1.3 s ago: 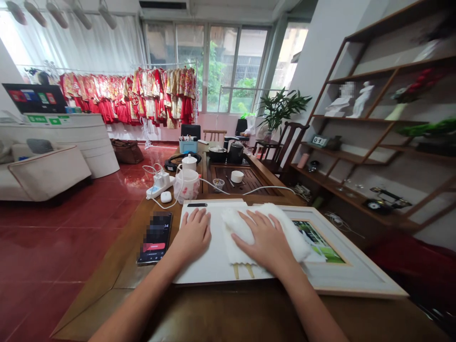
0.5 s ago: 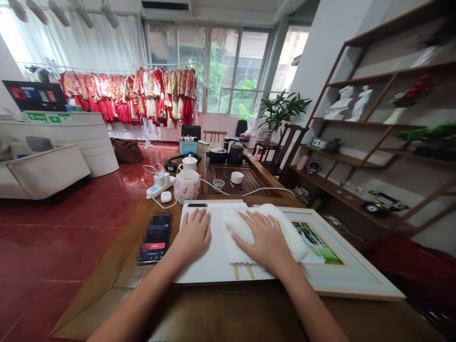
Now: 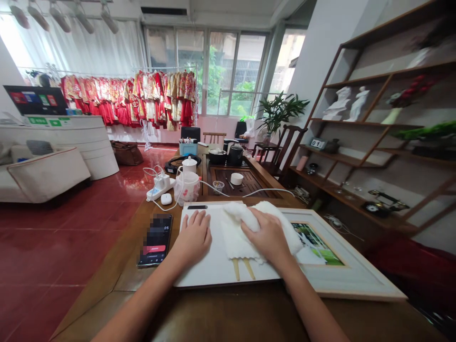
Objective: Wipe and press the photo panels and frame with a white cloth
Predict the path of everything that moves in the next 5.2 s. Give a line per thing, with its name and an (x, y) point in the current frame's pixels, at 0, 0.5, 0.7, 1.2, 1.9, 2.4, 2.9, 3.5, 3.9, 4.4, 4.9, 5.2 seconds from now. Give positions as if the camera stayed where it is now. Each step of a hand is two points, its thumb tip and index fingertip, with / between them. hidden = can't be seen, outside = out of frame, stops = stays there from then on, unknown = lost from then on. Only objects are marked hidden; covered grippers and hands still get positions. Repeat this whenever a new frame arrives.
white cloth: (259, 233) (265, 240) (264, 237) (244, 236) (252, 256) (242, 225) (253, 255) (247, 235) (252, 249) (249, 241) (247, 234) (247, 234)
right hand: (244, 223)/(244, 210) (251, 264)/(243, 230) (250, 253)/(245, 225) (220, 255)/(218, 222) (231, 281)/(222, 242) (221, 237)/(219, 211) (229, 272)/(225, 236) (223, 255)/(222, 224) (228, 263)/(224, 231) (225, 258)/(222, 229) (222, 244)/(221, 220) (222, 246)/(222, 221)

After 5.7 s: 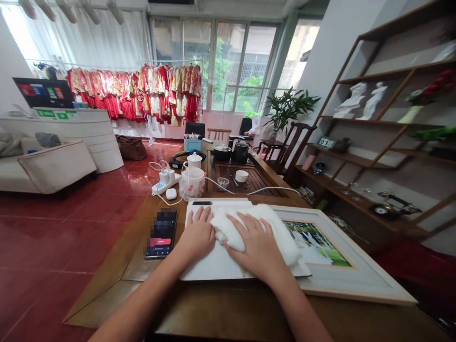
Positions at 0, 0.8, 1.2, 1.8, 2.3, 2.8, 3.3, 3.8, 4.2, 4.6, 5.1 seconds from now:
white cloth: (255, 233) (256, 234) (261, 247) (253, 225) (270, 264) (255, 230) (265, 253) (261, 241) (263, 249) (257, 234) (259, 240)
right hand: (228, 242)/(228, 217) (230, 243)/(229, 218) (233, 256)/(231, 228) (228, 233)/(229, 210) (241, 276)/(236, 240) (230, 240)/(230, 214) (238, 264)/(234, 232) (235, 253)/(233, 224) (236, 258)/(233, 227) (231, 246)/(231, 217) (233, 254)/(232, 223)

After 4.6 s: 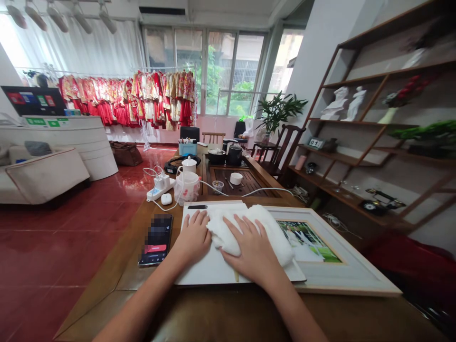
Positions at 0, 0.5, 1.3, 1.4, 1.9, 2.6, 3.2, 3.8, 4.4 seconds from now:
white cloth: (249, 236) (252, 242) (259, 254) (255, 246) (258, 254) (250, 235) (250, 235) (266, 268) (252, 240)
right hand: (226, 249)/(224, 221) (228, 257)/(225, 227) (232, 267)/(228, 234) (229, 258)/(226, 227) (231, 266)/(229, 233) (226, 246)/(225, 220) (227, 247)/(224, 221) (236, 280)/(230, 245) (227, 253)/(225, 224)

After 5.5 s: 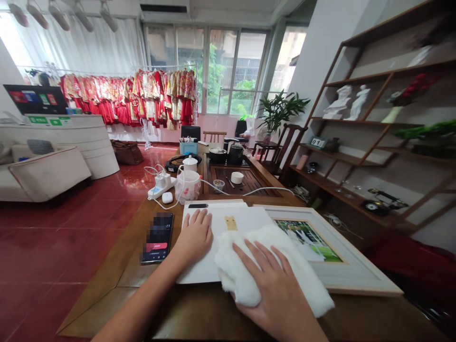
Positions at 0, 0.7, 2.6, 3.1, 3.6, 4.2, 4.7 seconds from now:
white cloth: (269, 268) (263, 252) hidden hidden (311, 213) (266, 211) (222, 228)
dark wedding photo panel with white back and wooden stand: (232, 242) (232, 242) (235, 241) (233, 237) (213, 234) (175, 222) (193, 226)
left hand: (209, 227)/(212, 216) (209, 228)/(212, 217) (193, 231)/(191, 234) (188, 224)/(182, 215) (166, 234)/(163, 223) (122, 239)/(126, 225) (140, 239)/(141, 226)
right hand: (244, 293)/(234, 248) (237, 273)/(230, 238) unknown

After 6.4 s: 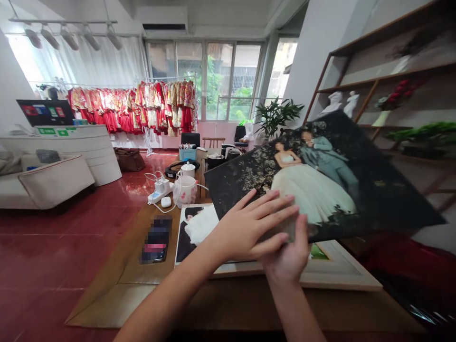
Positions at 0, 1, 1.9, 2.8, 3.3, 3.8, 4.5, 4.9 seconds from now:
dark wedding photo panel with white back and wooden stand: (313, 185) (309, 234) (301, 235) (298, 236) (301, 239) stops
left hand: (288, 239)/(301, 210) (328, 292)/(330, 252) (313, 286)/(316, 249) (315, 283)/(317, 253) (313, 284)/(317, 255) (310, 283)/(316, 254) (310, 281)/(322, 254) (311, 274)/(314, 263)
right hand: (300, 217)/(291, 201) (341, 251)/(334, 238) (322, 247)/(318, 236) (342, 241)/(333, 236) unknown

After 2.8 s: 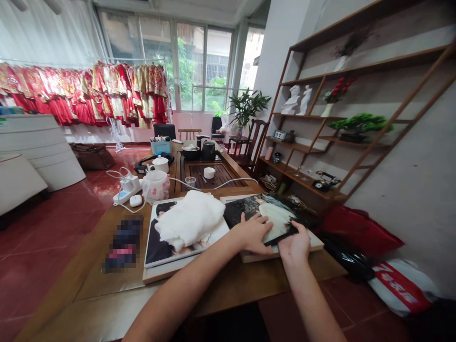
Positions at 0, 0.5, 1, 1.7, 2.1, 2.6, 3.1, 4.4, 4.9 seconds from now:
dark wedding photo panel with white back and wooden stand: (264, 217) (265, 219) (266, 220) (266, 219) (266, 220) (265, 221) (265, 217) (235, 203) (235, 203)
left hand: (276, 255)/(277, 229) (274, 257)/(278, 231) (272, 257)/(277, 231) (272, 255)/(281, 230) (273, 249)/(275, 239) (267, 251)/(272, 243) (237, 253)/(244, 241) (162, 219)/(162, 209) (164, 225)/(170, 215)

